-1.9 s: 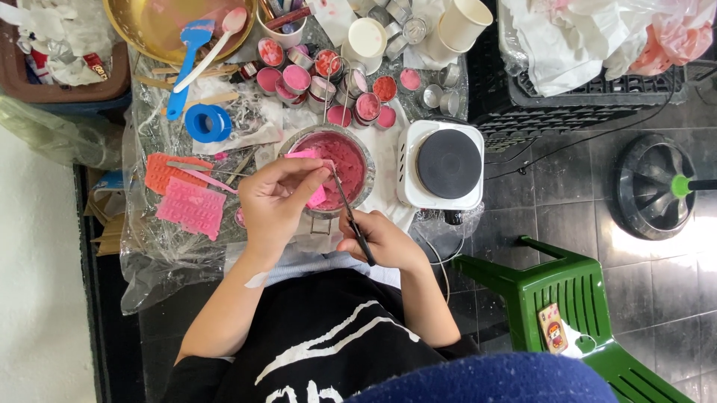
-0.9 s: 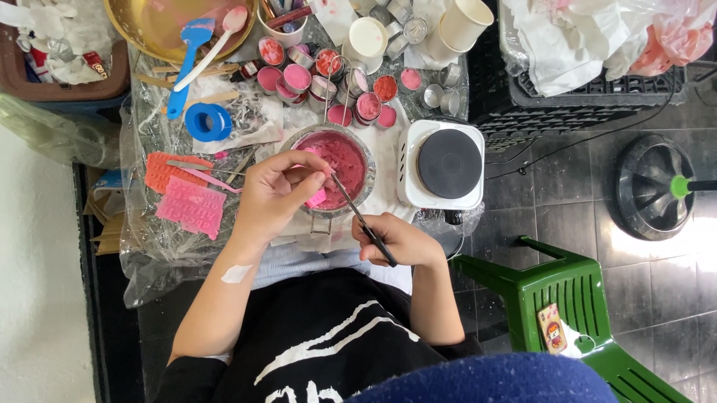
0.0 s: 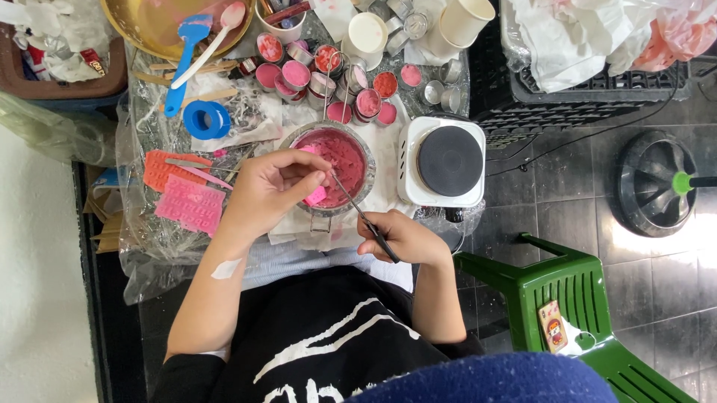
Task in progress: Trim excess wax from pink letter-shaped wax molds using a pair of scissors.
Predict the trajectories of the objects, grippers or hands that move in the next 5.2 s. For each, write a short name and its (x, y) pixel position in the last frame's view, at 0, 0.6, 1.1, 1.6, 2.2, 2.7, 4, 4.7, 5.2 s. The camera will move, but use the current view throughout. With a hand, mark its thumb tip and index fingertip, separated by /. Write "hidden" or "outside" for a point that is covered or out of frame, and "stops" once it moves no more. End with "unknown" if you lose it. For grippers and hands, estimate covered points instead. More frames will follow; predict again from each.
black-handled scissors: (364, 217) (363, 215) (362, 217) (374, 208) (384, 200) (371, 175) (370, 179) (389, 175) (366, 176)
small pink wax letter: (329, 170) (248, 166) hidden hidden hidden hidden hidden hidden hidden
left hand: (319, 178)/(326, 166) (244, 168)/(240, 152) (306, 171)/(309, 156) (306, 173)/(307, 158) (303, 173)/(293, 159) (282, 180)/(274, 166) (325, 195)/(297, 174) (310, 189)/(292, 169) (315, 189)/(315, 168)
right hand: (359, 251)/(375, 240) (360, 245)/(372, 240) (357, 248)/(372, 241) (367, 239)/(383, 235) (365, 214)/(369, 207) (344, 182)/(344, 177) (339, 188)/(342, 174) (354, 182)/(355, 168) (332, 184)/(336, 167)

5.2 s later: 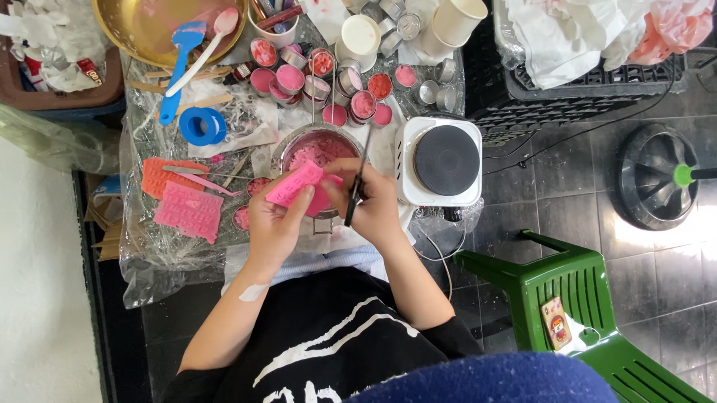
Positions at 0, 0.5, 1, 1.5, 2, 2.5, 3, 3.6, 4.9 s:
black-handled scissors: (360, 177) (354, 172) (371, 170) (354, 174) (365, 169) (366, 166) (367, 174) (356, 167) (346, 198)
bright pink silicone letter mold: (303, 188) (306, 187) (298, 174) (300, 174) (296, 181) (170, 163) (226, 148) stops
pale pink wax-coated letter mold: (188, 212) (188, 212) (188, 212) (188, 212) (188, 212) (188, 212) (188, 212) (188, 212) (302, 185)
left hand: (309, 190)/(309, 170) (312, 192)/(313, 174) (271, 179)/(278, 158) (269, 183)/(276, 159) (271, 178)/(275, 169) (137, 162)/(140, 153) (181, 183)/(159, 152) (197, 213)/(154, 194) (307, 179)/(293, 146)
right hand: (326, 185)/(329, 168) (330, 175)/(333, 168) (342, 176)/(344, 173) (327, 197)/(328, 186) (338, 186)/(335, 170) (338, 181)/(338, 171) (340, 188)/(339, 175) (331, 187)/(333, 164) (317, 181)/(339, 179)

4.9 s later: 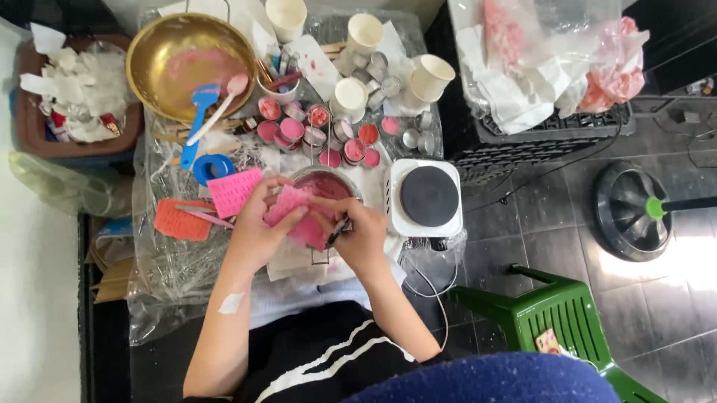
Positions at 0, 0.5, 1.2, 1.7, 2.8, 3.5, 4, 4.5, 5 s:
black-handled scissors: (339, 226) (385, 194) (378, 201) (335, 242) (330, 242) (333, 243) (343, 239) (351, 207) (338, 232)
pale pink wax-coated letter mold: (300, 217) (229, 208) (217, 203) stops
small pink wax letter: hidden (336, 201) (329, 209) (306, 198) (311, 204) (300, 200) (295, 204) (319, 214) (304, 198)
left hand: (304, 212)/(293, 184) (215, 202)/(193, 185) (322, 216)/(323, 206) (299, 204)/(290, 188) (310, 210)/(307, 199) (295, 206)/(281, 184) (293, 207)/(286, 188) (317, 217)/(307, 190) (300, 206)/(271, 171)
right hand: (314, 213)/(332, 210) (344, 205)/(370, 197) (337, 213)/(357, 207) (332, 282)/(329, 262) (326, 272)/(331, 266) (329, 273)/(336, 266) (329, 262)/(336, 256) (323, 219)/(325, 218) (328, 256)/(327, 247)

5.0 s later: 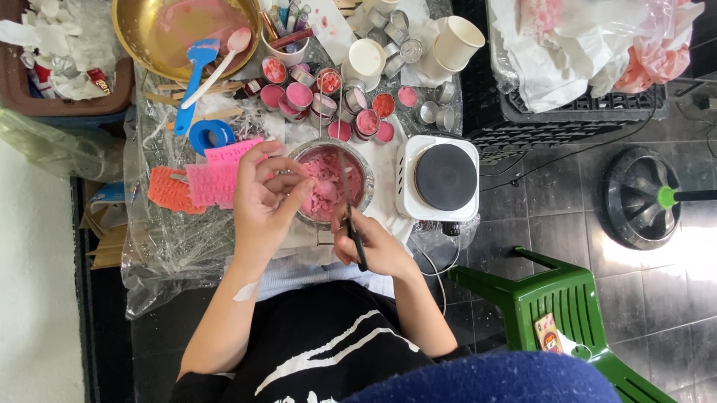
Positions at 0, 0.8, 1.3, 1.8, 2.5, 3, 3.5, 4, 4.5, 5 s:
black-handled scissors: (348, 215) (337, 225) (352, 221) (343, 228) (353, 227) (357, 215) (359, 203) (376, 188) (352, 226) (352, 226)
pale pink wax-coated letter mold: (214, 185) (214, 185) (214, 185) (214, 185) (214, 185) (214, 185) (246, 182) (313, 194) (319, 185) (314, 184)
left hand: (309, 185)/(277, 144) (312, 181)/(281, 142) (252, 179)/(233, 153) (326, 196)/(322, 157) (329, 179)/(331, 171) (208, 178)/(175, 161) (232, 181)/(213, 171) (288, 192)/(293, 175) (304, 190)/(297, 170) (303, 189)/(299, 168)
right hand: (336, 241)/(336, 230) (327, 255)/(344, 250) (359, 244)/(349, 246) (365, 257)/(347, 260) (374, 248)/(354, 259) (378, 235)/(347, 245) (334, 217)/(331, 216) (346, 204)/(352, 207) (357, 271)/(338, 247) (348, 261)/(353, 253)

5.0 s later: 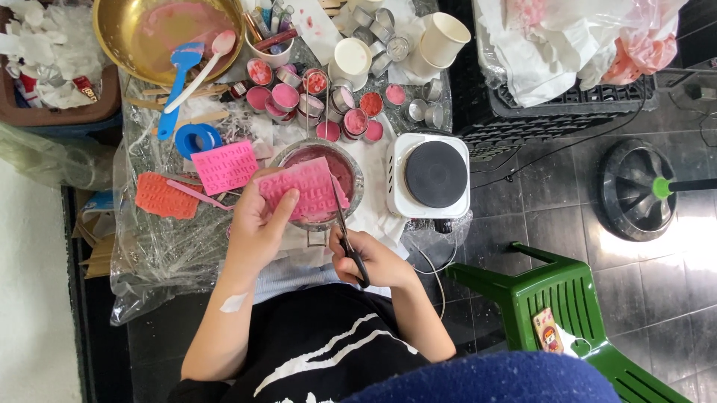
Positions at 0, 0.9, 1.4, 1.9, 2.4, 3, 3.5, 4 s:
black-handled scissors: (343, 229) (349, 229) (347, 243) (347, 248) (349, 249) (349, 247) (371, 255) (365, 250)
left hand: (293, 195)/(288, 174) (301, 199)/(298, 185) (301, 202)/(274, 158) (300, 201)/(287, 174) (306, 208)/(294, 183) (309, 211)/(302, 188) (290, 194)/(291, 181) (308, 205)/(311, 167)
right hand: (340, 265)/(345, 257) (356, 263)/(348, 258) (352, 281)/(355, 271) (345, 284)/(357, 272) (351, 285)/(358, 273) (346, 282)/(358, 270) (359, 288)/(369, 263) (364, 289)/(376, 268)

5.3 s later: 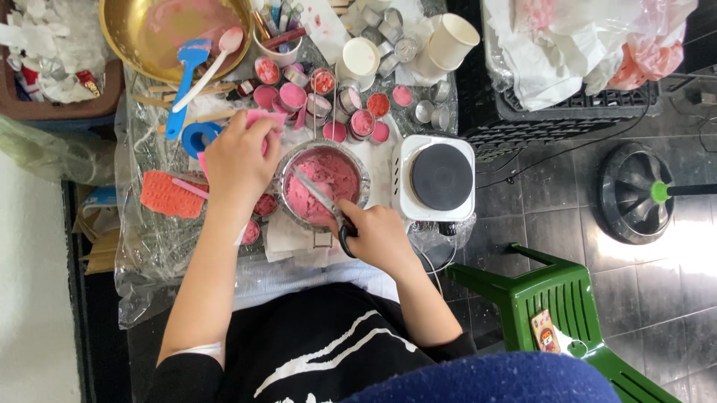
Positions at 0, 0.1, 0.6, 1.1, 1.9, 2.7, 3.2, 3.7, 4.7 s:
black-handled scissors: (334, 210) (342, 199) (373, 182) (386, 192) (340, 234) (346, 238) (355, 242) (355, 245) (353, 231)
pale pink wax-coated letter mold: (262, 120) (260, 105) (294, 87) (282, 164) (296, 190) (296, 190) (305, 187) (306, 188) (307, 193)
pink wax offcut strip: (300, 118) (300, 118) (309, 153) (318, 189) hidden hidden hidden hidden hidden
left hand: (275, 134)/(276, 130) (274, 122)/(272, 116) (309, 115)/(303, 104) (311, 176)/(308, 165) (303, 193)/(263, 145) (302, 194)/(289, 166) (312, 195)/(312, 175) (310, 204)/(309, 174) (319, 189)/(306, 168)
right hand: (328, 224)/(338, 210) (336, 216)/(346, 201) (350, 192)/(351, 183) (360, 206)/(358, 190) (337, 269)/(341, 262) (350, 276)/(357, 267) (356, 280)/(369, 267) (360, 282)/(372, 270) (339, 265)/(358, 247)

